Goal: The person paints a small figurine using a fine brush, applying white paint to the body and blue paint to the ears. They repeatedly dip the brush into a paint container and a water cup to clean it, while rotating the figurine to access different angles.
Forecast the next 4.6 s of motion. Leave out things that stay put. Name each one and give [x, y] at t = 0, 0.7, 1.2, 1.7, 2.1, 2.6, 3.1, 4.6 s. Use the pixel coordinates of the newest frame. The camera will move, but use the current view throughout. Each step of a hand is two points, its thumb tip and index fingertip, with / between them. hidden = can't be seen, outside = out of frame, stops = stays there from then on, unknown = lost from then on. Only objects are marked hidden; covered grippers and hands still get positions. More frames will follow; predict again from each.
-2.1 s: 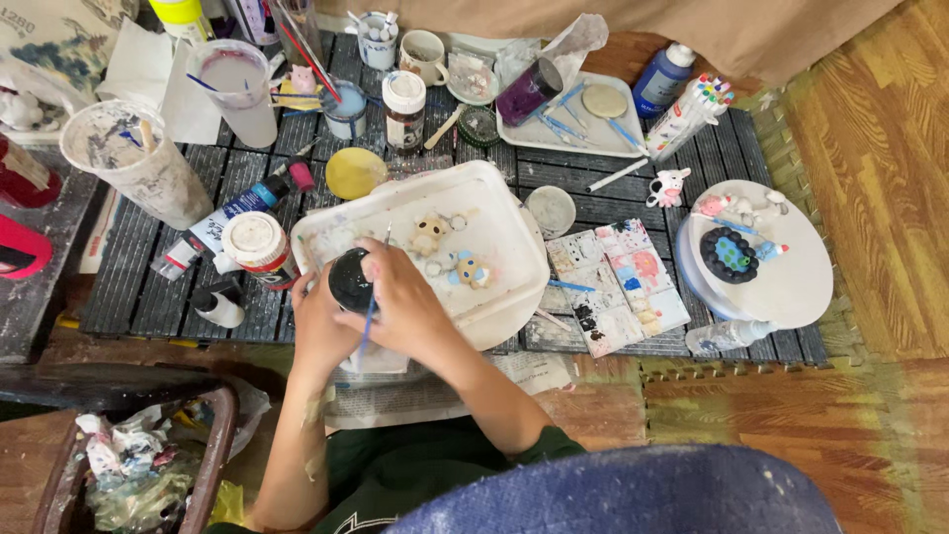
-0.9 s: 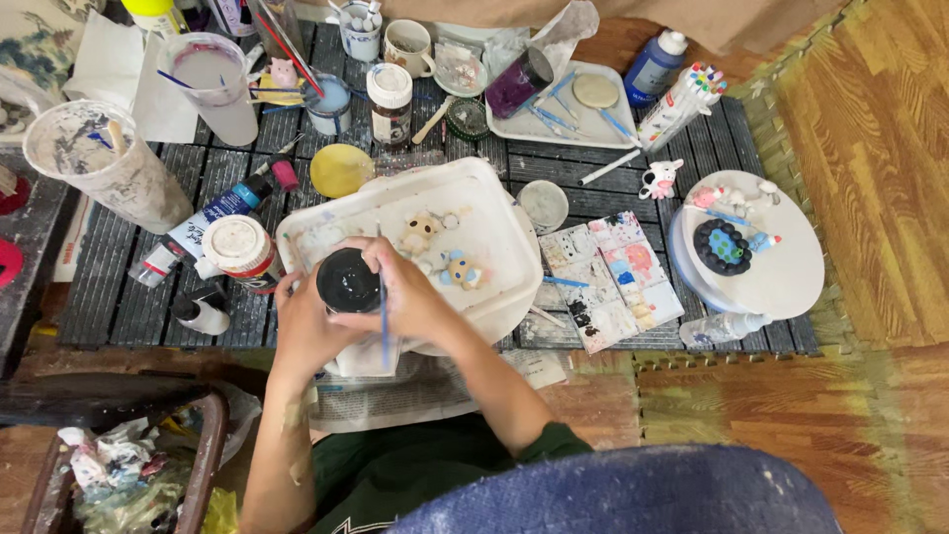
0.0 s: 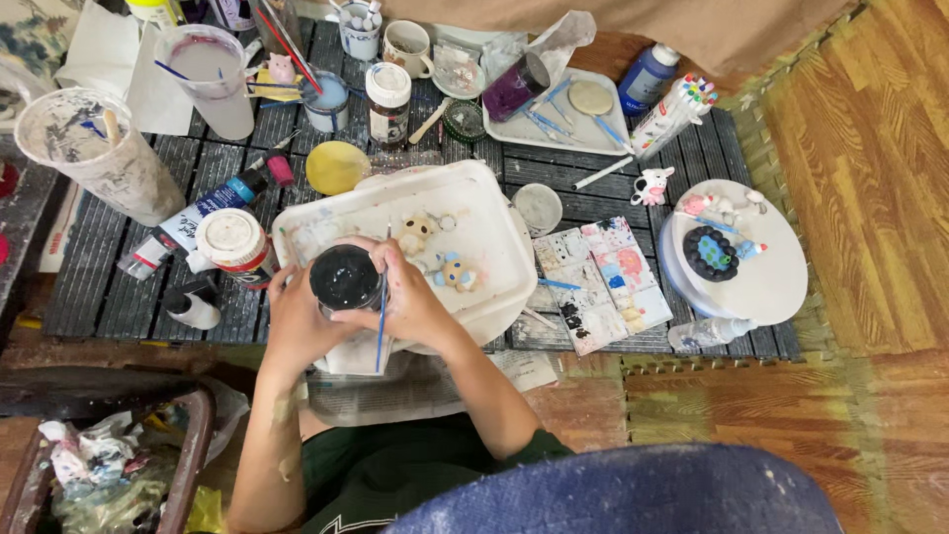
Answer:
white paint jar: [350, 282] [346, 278] [346, 278] [346, 278] [346, 278] [342, 295] [335, 321] [348, 339]
black jar lid: [344, 277] [320, 264] [320, 264] [320, 264] [320, 264] [341, 276] [332, 308] [351, 323]
fine blue-handled paintbrush: [384, 300] [653, 363] [681, 382] [679, 384] [631, 395] [367, 317] [356, 310] [388, 344]
left hand: [362, 319]/[341, 263] [322, 309]/[245, 269] [437, 375]/[429, 348] [436, 381]/[432, 355] [466, 404]/[467, 383] [357, 304]/[314, 265] [361, 327]/[345, 297] [381, 359]/[349, 310]
right hand: [336, 319]/[378, 267] [673, 338]/[654, 323] [652, 356]/[654, 363] [646, 361]/[650, 363] [634, 366]/[625, 353] [325, 315]/[377, 253] [320, 326]/[319, 279] [345, 369]/[360, 309]

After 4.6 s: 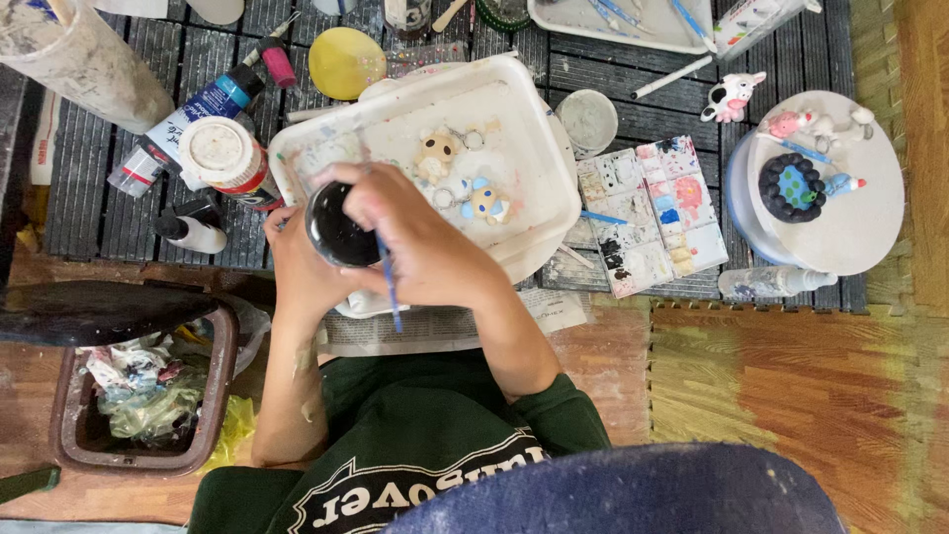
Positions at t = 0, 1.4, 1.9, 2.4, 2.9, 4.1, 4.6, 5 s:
white paint jar: [348, 237] [374, 242] [374, 243] [374, 243] [365, 243] [361, 223] stops
black jar lid: [346, 224] [516, 140] stops
fine blue-handled paintbrush: [384, 255] [430, 270] [416, 266] [417, 269] [490, 255] [685, 305] stops
left hand: [385, 262]/[349, 204] [389, 262]/[351, 197] [386, 264]/[345, 201] [387, 261]/[348, 198] [387, 266]/[347, 207] [396, 251]/[359, 188] stops
right hand: [335, 277]/[347, 212] [416, 269]/[426, 261] [413, 260]/[411, 263] [408, 264]/[408, 265] [524, 247]/[511, 256] [694, 307]/[696, 308] [686, 306]/[693, 308] [686, 308]/[693, 309]

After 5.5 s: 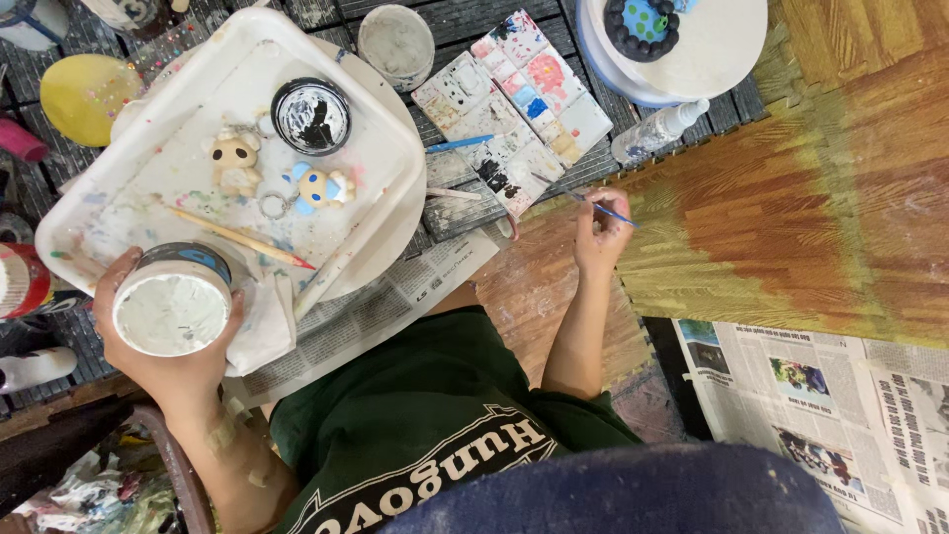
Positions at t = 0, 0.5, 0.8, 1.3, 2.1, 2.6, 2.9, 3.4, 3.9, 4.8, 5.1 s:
white paint jar: [173, 301] [176, 298] [175, 299] [176, 298] [176, 299] [175, 301] [175, 300] [174, 302] [177, 303] [178, 301] [150, 315]
fine blue-handled paintbrush: [586, 200] [583, 200] [582, 198] [584, 197] [582, 199] [585, 191] [588, 188] [588, 191] [585, 193] [422, 131] [322, 94]
left hand: [241, 301]/[139, 269] [243, 299]/[140, 266] [243, 299]/[141, 265] [242, 297]/[142, 268] [241, 299]/[141, 265] [242, 300]/[140, 265] [243, 301]/[140, 267] [242, 302]/[142, 268] [243, 303]/[146, 268] [220, 302]/[128, 262] [201, 320]/[90, 287]
right hand: [588, 200]/[596, 200] [585, 199]/[592, 199] [583, 200]/[590, 196] [588, 198]/[593, 197] [583, 198]/[588, 197] [583, 189]/[588, 188] [590, 188]/[595, 188] [592, 189]/[597, 186] [588, 194]/[591, 195] [412, 152]/[407, 128] [348, 160]/[326, 103]

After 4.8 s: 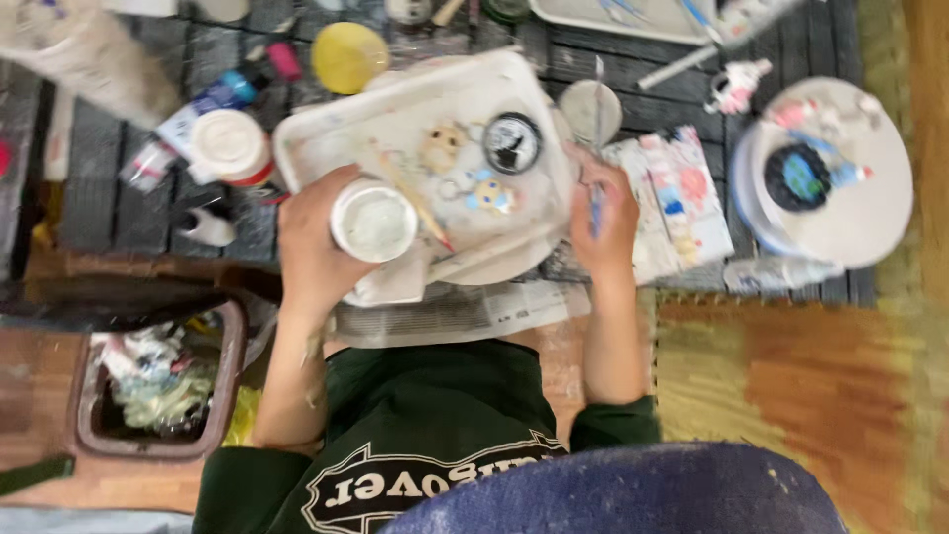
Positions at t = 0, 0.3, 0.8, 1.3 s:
white paint jar: [374, 221] [355, 221] [354, 201] [333, 201]
black jar lid: [512, 142] [505, 147] [519, 102] [378, 176]
fine blue-handled paintbrush: [596, 178] [529, 120] [579, 120] [441, 188]
left hand: [395, 237]/[364, 176] [381, 243]/[337, 181] [380, 237]/[326, 168] [376, 222]/[305, 163]
right hand: [578, 190]/[587, 171] [517, 176]/[529, 128] [514, 142]/[570, 83] [362, 219]/[424, 168]

